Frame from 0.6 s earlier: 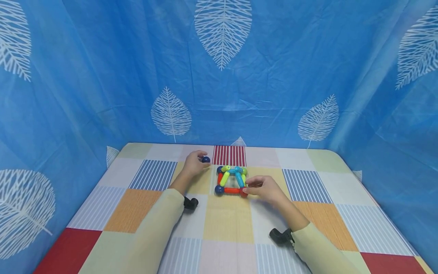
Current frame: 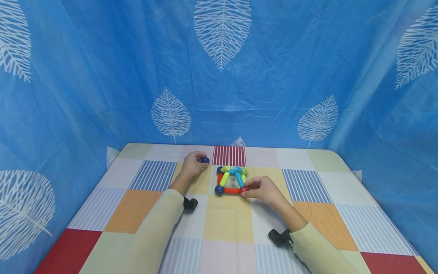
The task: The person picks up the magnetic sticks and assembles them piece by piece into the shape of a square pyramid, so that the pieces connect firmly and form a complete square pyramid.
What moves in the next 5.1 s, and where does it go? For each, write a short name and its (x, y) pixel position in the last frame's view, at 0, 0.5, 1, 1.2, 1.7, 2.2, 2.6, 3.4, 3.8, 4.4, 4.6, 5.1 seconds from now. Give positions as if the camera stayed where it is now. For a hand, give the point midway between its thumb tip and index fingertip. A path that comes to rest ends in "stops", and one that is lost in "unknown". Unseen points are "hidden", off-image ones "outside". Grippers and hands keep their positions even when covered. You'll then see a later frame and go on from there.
dark blue magnetic ball: (205, 161) (208, 161) (219, 160) (223, 163) (231, 168) stops
left hand: (208, 161) (211, 161) (223, 161) (227, 163) (234, 168) (237, 170) (236, 170) (223, 189) (224, 188) (225, 186) (225, 186) (226, 180)
right hand: (245, 191) (245, 192) (244, 191) (245, 192) (244, 192) (244, 187) (243, 186) (242, 179) (242, 182) (240, 185) (240, 185) (242, 181)

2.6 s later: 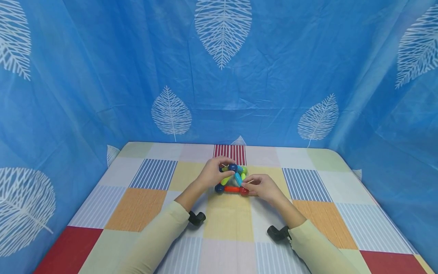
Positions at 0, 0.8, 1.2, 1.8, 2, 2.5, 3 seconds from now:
left hand: (237, 168) (223, 188) (224, 187) (225, 185) (225, 185) (226, 179) (228, 176)

